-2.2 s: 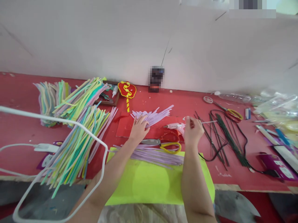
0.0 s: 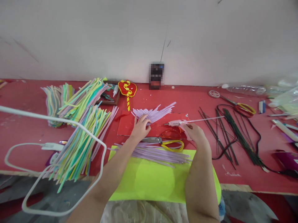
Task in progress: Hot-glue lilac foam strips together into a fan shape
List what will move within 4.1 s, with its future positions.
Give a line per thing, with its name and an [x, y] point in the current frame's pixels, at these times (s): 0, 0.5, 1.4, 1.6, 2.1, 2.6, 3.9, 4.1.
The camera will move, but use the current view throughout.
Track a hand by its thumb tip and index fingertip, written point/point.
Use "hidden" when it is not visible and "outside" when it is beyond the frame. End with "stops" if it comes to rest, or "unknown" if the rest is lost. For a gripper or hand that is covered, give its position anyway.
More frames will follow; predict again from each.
pink hot glue gun: [179, 125] [179, 124] [184, 113] [186, 109] [187, 108] [184, 109] [187, 108] [188, 108]
left hand: [148, 126]/[151, 124] [148, 126]/[151, 124] [140, 124]/[144, 118] [141, 124]/[144, 117] [142, 125]/[146, 117] [144, 124]/[146, 116] [145, 122]/[149, 118] [145, 122]/[149, 118]
right hand: [182, 125]/[184, 128] [181, 127]/[184, 129] [188, 118]/[190, 118] [189, 116]/[192, 115] [189, 116]/[192, 114] [187, 116]/[190, 114] [189, 115]/[192, 114] [191, 116]/[193, 114]

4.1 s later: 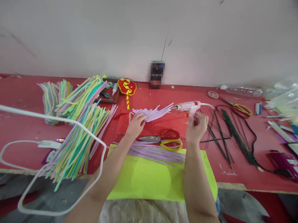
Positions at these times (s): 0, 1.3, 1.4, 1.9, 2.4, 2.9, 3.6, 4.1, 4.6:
lilac fan of strips: [153, 114] [153, 116] [153, 116] [152, 114] [154, 113] [156, 119] [155, 118] stops
pink hot glue gun: [189, 107] [189, 107] [189, 107] [188, 107] [190, 107] [188, 107] [188, 107] [189, 107] [174, 111]
left hand: [144, 121]/[148, 117] [144, 122]/[149, 120] [144, 121]/[149, 119] [144, 118]/[148, 117] [144, 119]/[147, 117] [145, 124]/[153, 121] stops
right hand: [190, 115]/[193, 114] [190, 115]/[193, 114] [190, 115]/[192, 114] [190, 115]/[192, 114] [191, 115]/[193, 114] [190, 115]/[192, 114] [190, 115]/[191, 113] [190, 115]/[192, 114] [169, 119]/[176, 119]

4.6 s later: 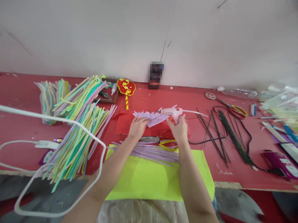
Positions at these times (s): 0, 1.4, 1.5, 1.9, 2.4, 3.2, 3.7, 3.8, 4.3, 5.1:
pink hot glue gun: [173, 112] [162, 116] [162, 116] [162, 116] [163, 115] [169, 116] [170, 117] [170, 117] [168, 115] [165, 114]
left hand: [144, 124]/[150, 122] [153, 128]/[155, 125] [152, 128]/[155, 125] [152, 128]/[154, 126] [153, 129]/[156, 124] [148, 118]/[151, 119] [149, 121]/[149, 117] [149, 120]/[149, 117] [142, 117]/[140, 113] [130, 111]/[132, 111]
right hand: [168, 119]/[174, 119] [159, 123]/[167, 125] [160, 122]/[167, 125] [160, 122]/[167, 124] [160, 122]/[168, 125] [164, 122]/[167, 116] [164, 123]/[166, 116] [164, 123]/[166, 116] [164, 120]/[167, 114] [161, 120]/[168, 123]

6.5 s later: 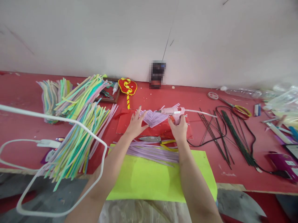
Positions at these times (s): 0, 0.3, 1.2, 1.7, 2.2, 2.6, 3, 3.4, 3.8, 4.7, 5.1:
pink hot glue gun: [174, 112] [174, 112] [169, 110] [164, 114] [163, 115] [167, 114] [160, 115] [158, 115] [154, 116] [160, 115] [160, 115]
left hand: [147, 124]/[147, 111] [148, 126]/[147, 111] [148, 124]/[148, 114] [143, 121]/[146, 114] [141, 121]/[144, 113] [142, 122]/[143, 114] [139, 120]/[140, 116] [137, 119]/[140, 118] [137, 119]/[140, 118] [140, 120]/[140, 119] [137, 118]/[138, 117]
right hand: [169, 118]/[177, 121] [169, 119]/[176, 121] [164, 117]/[171, 117] [162, 122]/[169, 120] [162, 123]/[167, 119] [164, 121]/[170, 119] [159, 123]/[163, 119] [157, 123]/[161, 119] [155, 123]/[159, 119] [158, 121]/[164, 118] [158, 121]/[164, 119]

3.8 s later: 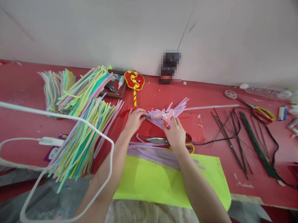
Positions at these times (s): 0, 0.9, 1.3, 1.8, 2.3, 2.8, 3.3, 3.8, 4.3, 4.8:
pink hot glue gun: [164, 115] [170, 114] [170, 114] [170, 114] [169, 114] [170, 114] [169, 114] [169, 114] [169, 114] [175, 112]
left hand: [144, 117]/[148, 117] [147, 119]/[148, 118] [145, 116]/[146, 116] [132, 104]/[134, 109] [133, 107]/[130, 103] [131, 107]/[129, 104] [145, 116]/[146, 112] [147, 118]/[147, 113] [146, 118]/[147, 113] [155, 121]/[157, 116]
right hand: [165, 123]/[169, 119] [169, 122]/[175, 118] [168, 122]/[174, 119] [167, 122]/[173, 120] [167, 122]/[173, 120] [167, 122]/[172, 120] [168, 122]/[172, 121] [167, 122]/[172, 120] [167, 122]/[172, 119] [169, 121]/[176, 123]

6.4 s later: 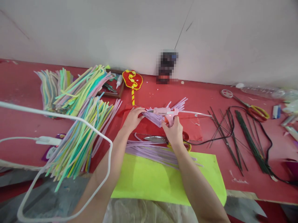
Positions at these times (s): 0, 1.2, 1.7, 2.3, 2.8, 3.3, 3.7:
pink hot glue gun: [167, 113] [160, 112] stops
right hand: [162, 121]/[169, 120] [159, 120]/[163, 116] stops

